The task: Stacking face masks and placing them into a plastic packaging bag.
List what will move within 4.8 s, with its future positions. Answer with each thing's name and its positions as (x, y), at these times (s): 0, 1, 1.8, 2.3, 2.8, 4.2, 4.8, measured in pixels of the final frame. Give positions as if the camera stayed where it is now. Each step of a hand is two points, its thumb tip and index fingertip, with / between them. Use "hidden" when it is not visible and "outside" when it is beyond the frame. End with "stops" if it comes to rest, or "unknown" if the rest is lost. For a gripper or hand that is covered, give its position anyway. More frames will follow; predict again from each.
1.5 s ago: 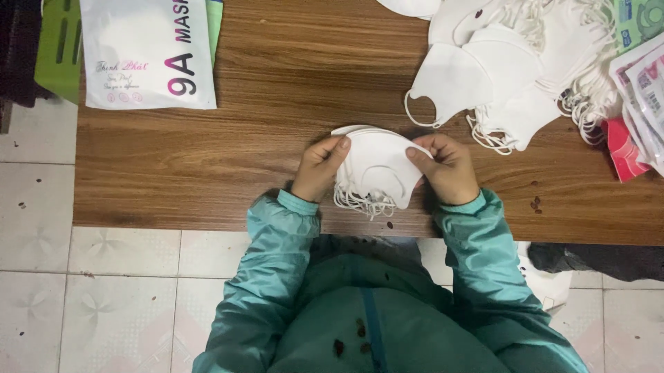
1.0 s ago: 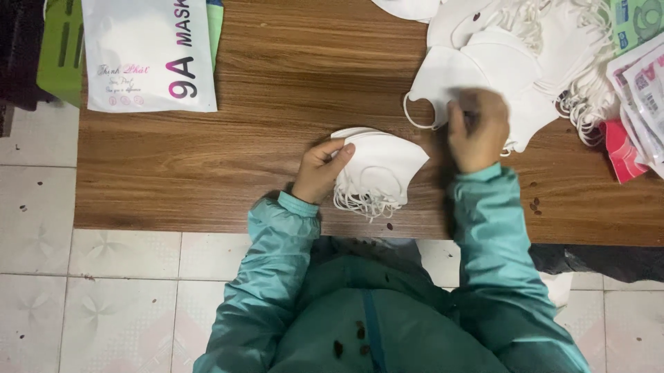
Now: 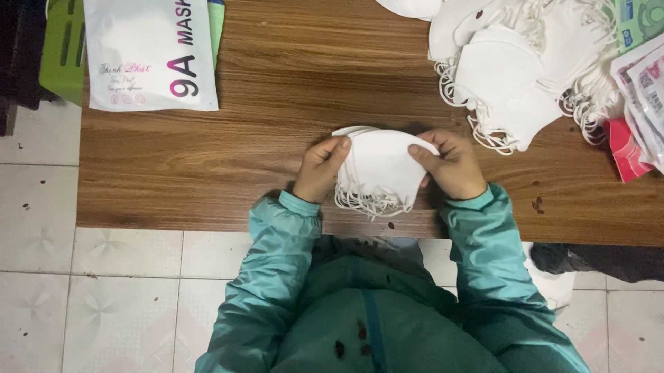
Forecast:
stack of white face masks: (378, 170) (380, 169) (390, 183) (367, 175) (398, 179) (276, 190) (376, 157)
small stack of white face masks: hidden hidden (361, 141) (361, 141) (361, 141) (361, 132) (459, 93)
white face mask: (494, 73) (487, 86) (395, 185) hidden hidden hidden hidden
white face mask: hidden hidden (495, 63) (493, 61) (490, 82) hidden hidden
left hand: (347, 139)/(356, 139) (355, 151)/(355, 144) (361, 168)/(364, 147) (325, 151)/(331, 145) (366, 159)/(372, 163) (267, 166)/(277, 153) (348, 144)/(355, 132)
right hand: (411, 148)/(412, 147) (512, 72)/(515, 78) (414, 164)/(417, 156) (491, 83)/(523, 59) (526, 75)/(528, 80) (369, 131)/(400, 86) (469, 100)/(505, 69)

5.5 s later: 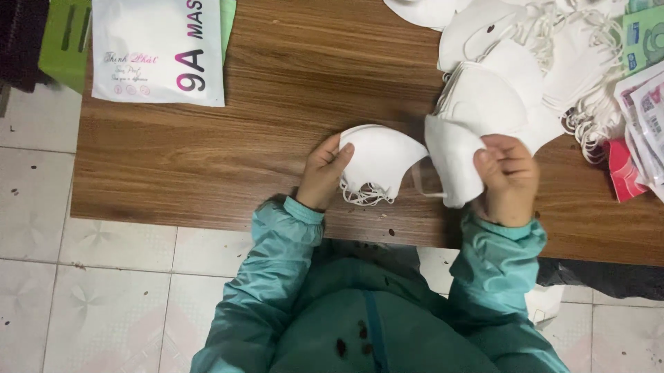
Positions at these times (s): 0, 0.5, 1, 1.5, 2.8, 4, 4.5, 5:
white face mask: (454, 159) (386, 168) (383, 169) hidden hidden hidden hidden hidden
white face mask: hidden hidden (484, 100) (483, 101) (393, 164) (385, 171) hidden hidden
white face mask: hidden hidden hidden hidden hidden (478, 103) (476, 101) (467, 132)
left hand: (354, 144)/(358, 129) (349, 143)/(359, 134) (361, 151)/(365, 136) (355, 151)/(364, 140) (351, 143)/(361, 135) (367, 162)/(365, 132) (360, 156)/(363, 133) (360, 157)/(367, 146)
right hand: (484, 151)/(490, 142) (407, 152)/(413, 143) (399, 152)/(407, 141) (486, 116)/(523, 92) (420, 148)/(427, 143) (410, 157)/(414, 151) (478, 119)/(514, 94) (501, 134)/(514, 129)

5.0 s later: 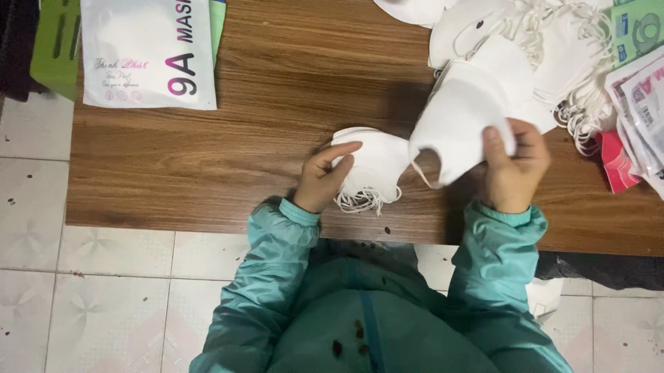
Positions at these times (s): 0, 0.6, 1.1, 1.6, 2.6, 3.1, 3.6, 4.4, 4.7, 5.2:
white face mask: (456, 130) (378, 169) hidden hidden hidden hidden hidden hidden hidden hidden
white face mask: hidden (471, 97) (468, 98) (477, 114) (377, 170) (384, 168) (377, 170) hidden hidden hidden
white face mask: hidden hidden hidden hidden hidden hidden (470, 99) (466, 100) (472, 114) (396, 154)
left hand: (351, 157)/(358, 146) (346, 152)/(350, 147) (345, 149)/(351, 144) (347, 153)/(352, 154) (339, 140)/(353, 144) (337, 143)/(349, 144) (351, 153)/(353, 147) (348, 152)/(352, 147) (349, 153)/(350, 159) (343, 149)/(351, 145)
right hand: (490, 131)/(502, 125) (440, 128)/(446, 122) (472, 115)/(510, 88) (508, 117)/(519, 109) (408, 154)/(412, 148) (423, 149)/(423, 146) (415, 148)/(417, 144) (483, 113)/(508, 98) (517, 125)/(523, 123) (437, 140)/(441, 139)

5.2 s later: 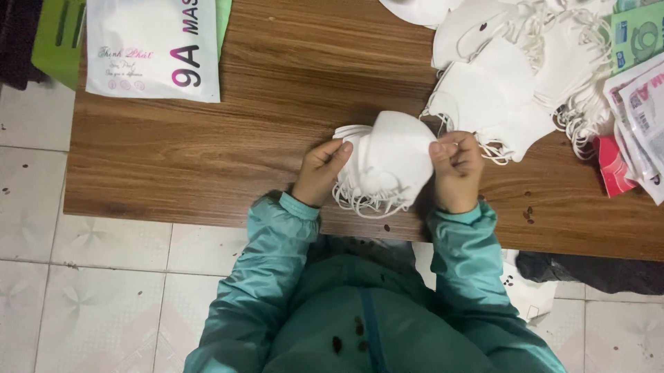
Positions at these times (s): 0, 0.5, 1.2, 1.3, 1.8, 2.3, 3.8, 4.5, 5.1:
stack of white face masks: (368, 169) (367, 169) (375, 168) (375, 169) (380, 169) (379, 168) (382, 169) (388, 175) (386, 174)
white face mask: (399, 153) (395, 153) (382, 169) (381, 170) hidden hidden hidden hidden hidden
white face mask: hidden hidden hidden (468, 101) (468, 101) (479, 107) (388, 172) hidden hidden
white face mask: hidden hidden hidden hidden hidden hidden (459, 107) (396, 172) (391, 172)
left hand: (347, 147)/(355, 143) (352, 148)/(357, 143) (363, 155)/(361, 143) (360, 156)/(360, 147) (356, 157)/(356, 148) (358, 157)/(356, 149) (362, 159)/(362, 150) (358, 156)/(363, 140) (357, 161)/(360, 144)
right hand: (440, 140)/(445, 139) (433, 136)/(439, 135) (413, 147)/(416, 143) (410, 146)/(419, 140) (471, 123)/(510, 92) (523, 116)/(527, 121) (464, 132)/(494, 107) (425, 159)/(434, 152) (444, 134)/(452, 131)

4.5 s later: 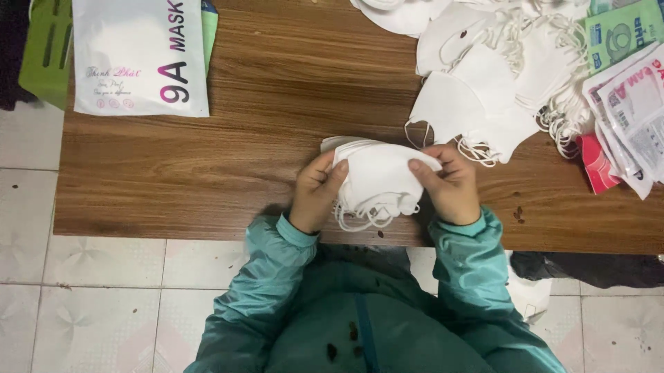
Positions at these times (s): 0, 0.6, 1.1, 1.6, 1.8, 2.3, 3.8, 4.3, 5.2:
stack of white face masks: (377, 179) (374, 178) (370, 172) (369, 171) (367, 170) (318, 147) (355, 159) stops
white face mask: (446, 105) (446, 105) (450, 107) (378, 170) (371, 171) hidden hidden hidden hidden
small stack of white face masks: hidden hidden hidden hidden hidden (359, 170) (445, 109) stops
left hand: (346, 162)/(350, 146) (345, 167)/(347, 150) (345, 155)/(343, 136) (337, 147)/(347, 137) (346, 153)/(350, 138) (300, 133)/(303, 122) (328, 139)/(334, 128) (336, 146)/(337, 130) (335, 148)/(335, 133)
right hand: (412, 161)/(421, 155) (429, 136)/(437, 133) (482, 111)/(485, 107) (410, 152)/(413, 148) (402, 152)/(405, 148) (352, 171)/(375, 134) (383, 151)/(386, 149) (454, 110)/(491, 83) (473, 117)/(490, 117)

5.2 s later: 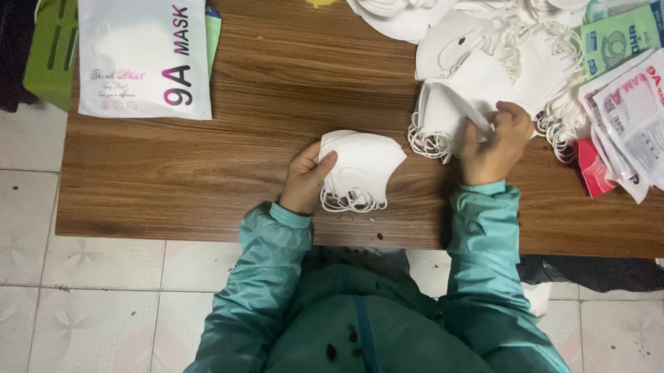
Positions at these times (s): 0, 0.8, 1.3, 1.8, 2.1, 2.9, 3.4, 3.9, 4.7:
white face mask: (461, 111) (370, 169) hidden hidden hidden hidden hidden hidden hidden
white face mask: hidden (453, 113) (448, 109) (451, 112) (448, 121) (371, 178) hidden hidden hidden
white face mask: hidden hidden hidden hidden hidden (451, 112) (447, 115) (404, 159) (373, 175)
left hand: (336, 154)/(337, 139) (344, 160)/(340, 139) (345, 164)/(353, 154) (344, 165)/(353, 152) (344, 165)/(353, 157) (343, 157)/(347, 158) (339, 153)/(347, 154) (334, 155)/(341, 156) (342, 159)/(348, 156)
right hand: (472, 123)/(489, 124) (380, 169)/(393, 161) (447, 126)/(483, 96) (447, 130)/(493, 92) (477, 124)/(481, 123) (457, 119)/(488, 92) (477, 112)/(478, 109) (433, 141)/(437, 133) (459, 124)/(485, 96)

